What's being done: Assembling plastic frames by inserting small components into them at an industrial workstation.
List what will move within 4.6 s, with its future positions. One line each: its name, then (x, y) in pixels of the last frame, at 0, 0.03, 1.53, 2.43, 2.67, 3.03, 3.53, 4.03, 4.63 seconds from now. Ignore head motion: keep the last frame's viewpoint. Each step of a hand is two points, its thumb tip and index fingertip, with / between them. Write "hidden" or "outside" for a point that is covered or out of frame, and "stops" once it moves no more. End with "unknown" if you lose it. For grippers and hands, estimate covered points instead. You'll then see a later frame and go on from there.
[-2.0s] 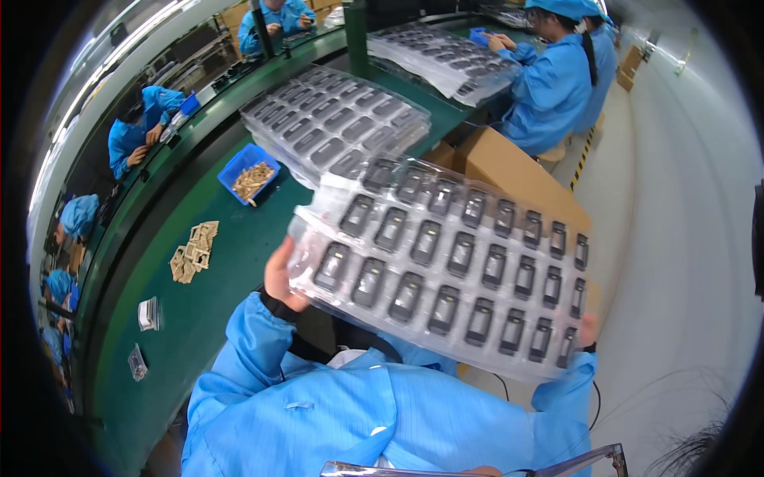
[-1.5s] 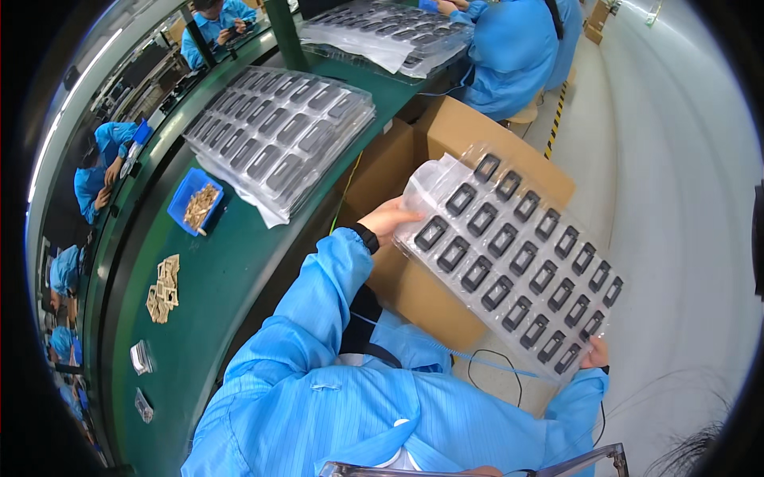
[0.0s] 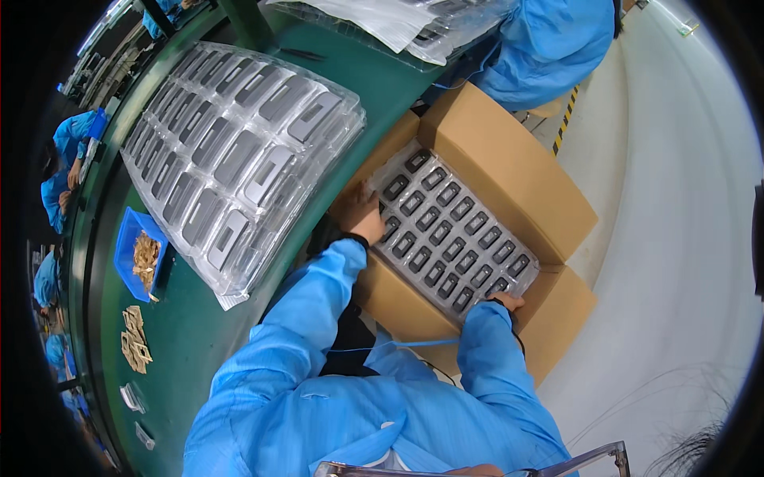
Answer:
clear tray of black frames: (449, 236) (449, 235) (446, 251) (422, 260) stops
open cardboard box: (466, 238) (466, 238) (466, 238) (465, 254) (463, 245) (462, 253) (340, 341) stops
left hand: (375, 212)/(373, 190) (379, 215)/(374, 192) (345, 356)/(350, 350) (337, 377)/(342, 370) (302, 390)/(304, 387) (230, 447)/(228, 446) unknown
right hand: (506, 293)/(514, 296) (507, 295)/(514, 297) (492, 282)/(516, 285) (430, 293)/(422, 271) (456, 286)/(450, 264) (453, 266)/(461, 238) (357, 164)/(365, 154) (286, 158)/(291, 141) (244, 75)/(247, 55)

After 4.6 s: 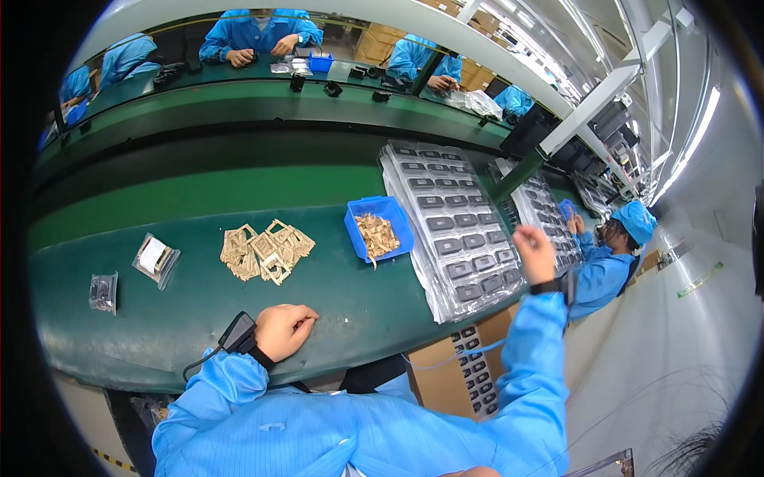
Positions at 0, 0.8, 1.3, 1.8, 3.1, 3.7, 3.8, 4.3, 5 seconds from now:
black plastic frame: hidden hidden hidden (470, 174) hidden hidden hidden (507, 210) (490, 221)
right hand: (515, 238)/(519, 230) (463, 170)/(458, 163) (472, 170)/(462, 163) (472, 181)/(467, 173) (487, 186)/(485, 178) (510, 206)/(509, 202) (506, 210)/(504, 202) (500, 222)/(504, 208) (494, 237)/(492, 219)

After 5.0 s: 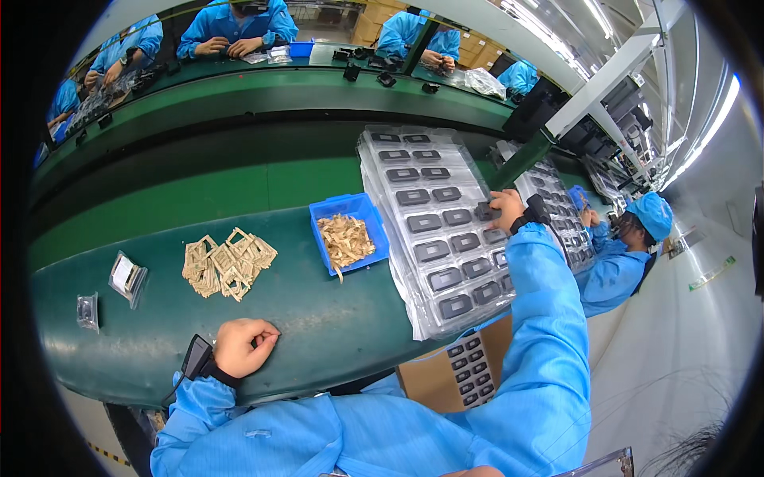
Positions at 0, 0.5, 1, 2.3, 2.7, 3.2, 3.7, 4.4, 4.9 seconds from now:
black plastic frame: (487, 211) (496, 231) (494, 231) (330, 355) (313, 364) (297, 307) (295, 292) stops
black plastic frame: hidden hidden hidden hidden hidden (514, 284) (507, 278) (497, 255) (498, 255)
left hand: (272, 340)/(272, 337) (271, 337)/(272, 335) (271, 336)/(271, 332) (321, 369)/(333, 351) (294, 366)/(305, 352) (289, 311)/(290, 296) (280, 290)/(278, 286) stops
right hand: (492, 229)/(489, 208) (498, 250)/(501, 231) (497, 251)/(498, 229) (329, 366)/(322, 355) (341, 351)/(313, 352) (461, 295)/(457, 292) (521, 290)/(509, 279) (502, 269)/(496, 256) (505, 265)/(495, 250)

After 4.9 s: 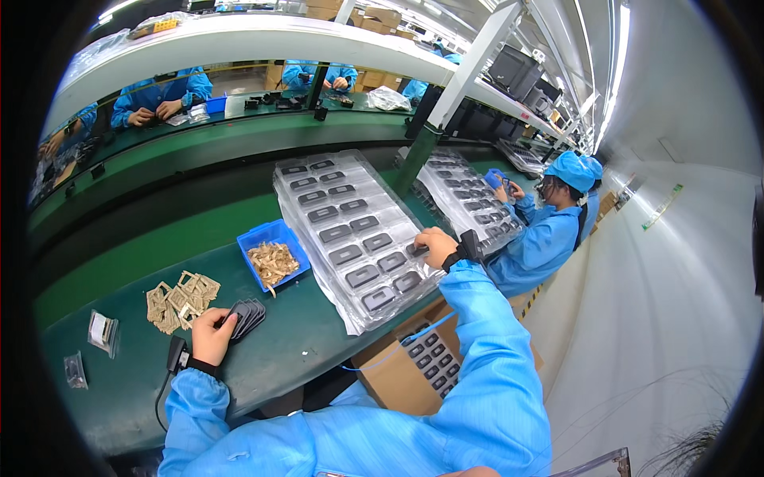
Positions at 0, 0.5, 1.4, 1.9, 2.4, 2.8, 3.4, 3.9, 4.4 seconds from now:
black plastic frame: (245, 318) (245, 318) (249, 322) (192, 346) (191, 357) (200, 350) (162, 359) (180, 386) (172, 380)
black plastic frame: (419, 248) (418, 248) (293, 318) (299, 293) (304, 340) (299, 341) (292, 342) (286, 343) (286, 343)
left hand: (233, 318)/(231, 316) (236, 317)/(234, 315) (257, 333)/(246, 303) (210, 359)/(195, 327) (196, 375)/(180, 343) (206, 365)/(192, 335) (171, 358)/(153, 335) (189, 393)/(178, 372) (170, 395)/(147, 362)
right hand: (429, 256)/(416, 245) (425, 249)/(417, 247) (296, 323)/(301, 301) (296, 299)/(302, 295) (296, 343)/(303, 335) (265, 336)/(270, 322) (248, 341)/(243, 333) (243, 374)/(244, 364) (245, 375)/(244, 361)

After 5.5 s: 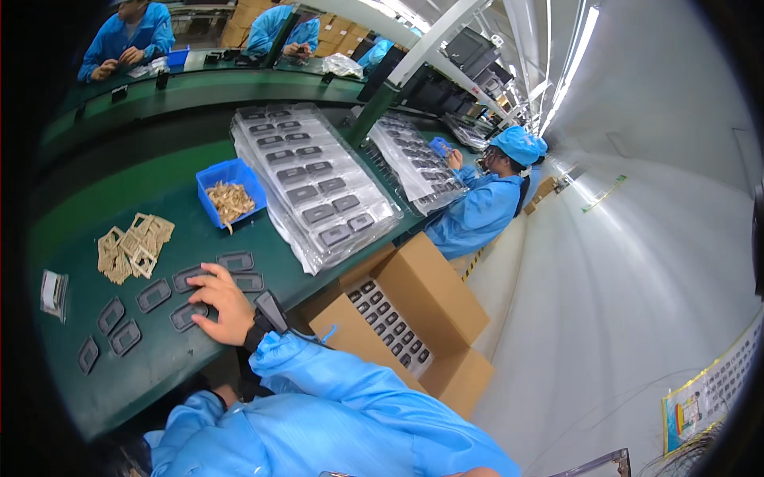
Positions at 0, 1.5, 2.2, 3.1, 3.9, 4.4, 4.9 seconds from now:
adhesive gasket with tan backing: hidden hidden hidden (139, 222) (158, 261) (152, 246) (201, 214)
left hand: (236, 394)/(234, 394) (219, 394)/(226, 387) unknown
right hand: (203, 318)/(199, 300) (224, 315)/(222, 285) (336, 204)/(343, 205) (167, 248)/(167, 241) (156, 258)/(153, 266) (157, 242)/(161, 247) (201, 201)/(201, 210)

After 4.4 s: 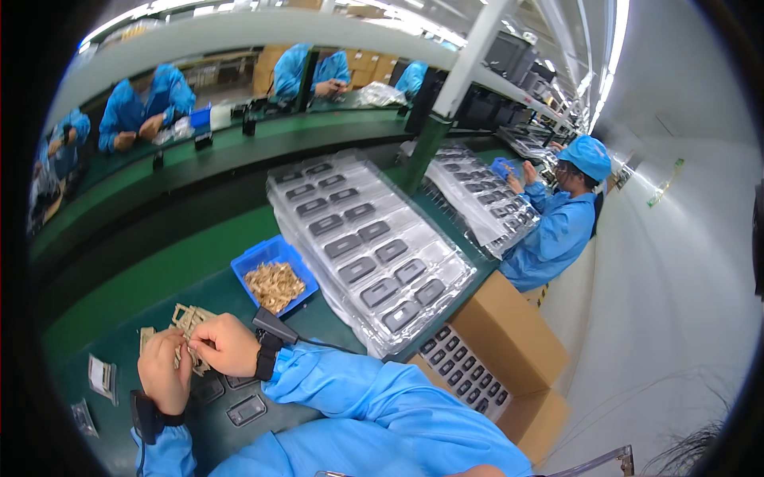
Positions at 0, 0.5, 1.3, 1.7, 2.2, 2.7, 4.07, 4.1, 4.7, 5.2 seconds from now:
adhesive gasket with tan backing: (191, 348) (230, 327) (321, 312) (303, 326) (300, 331) (289, 325) (295, 322) (295, 324) (299, 333) (305, 327)
left hand: (183, 350)/(178, 341) (222, 330)/(219, 324) (269, 281)/(265, 276) (282, 318)/(278, 299) (274, 292)/(266, 287) (272, 268)/(270, 262) (298, 331)/(295, 332) (297, 329)/(293, 331) (282, 312)/(276, 311) (264, 260)/(260, 259)
right hand: (195, 343)/(201, 346) (228, 313)/(231, 319) (341, 311)/(329, 312) (322, 327)/(312, 327) (312, 328)/(304, 332) (300, 319)/(299, 321) (302, 318)/(293, 318) (301, 322)/(293, 318) (308, 327)/(308, 327) (315, 325)/(313, 330)

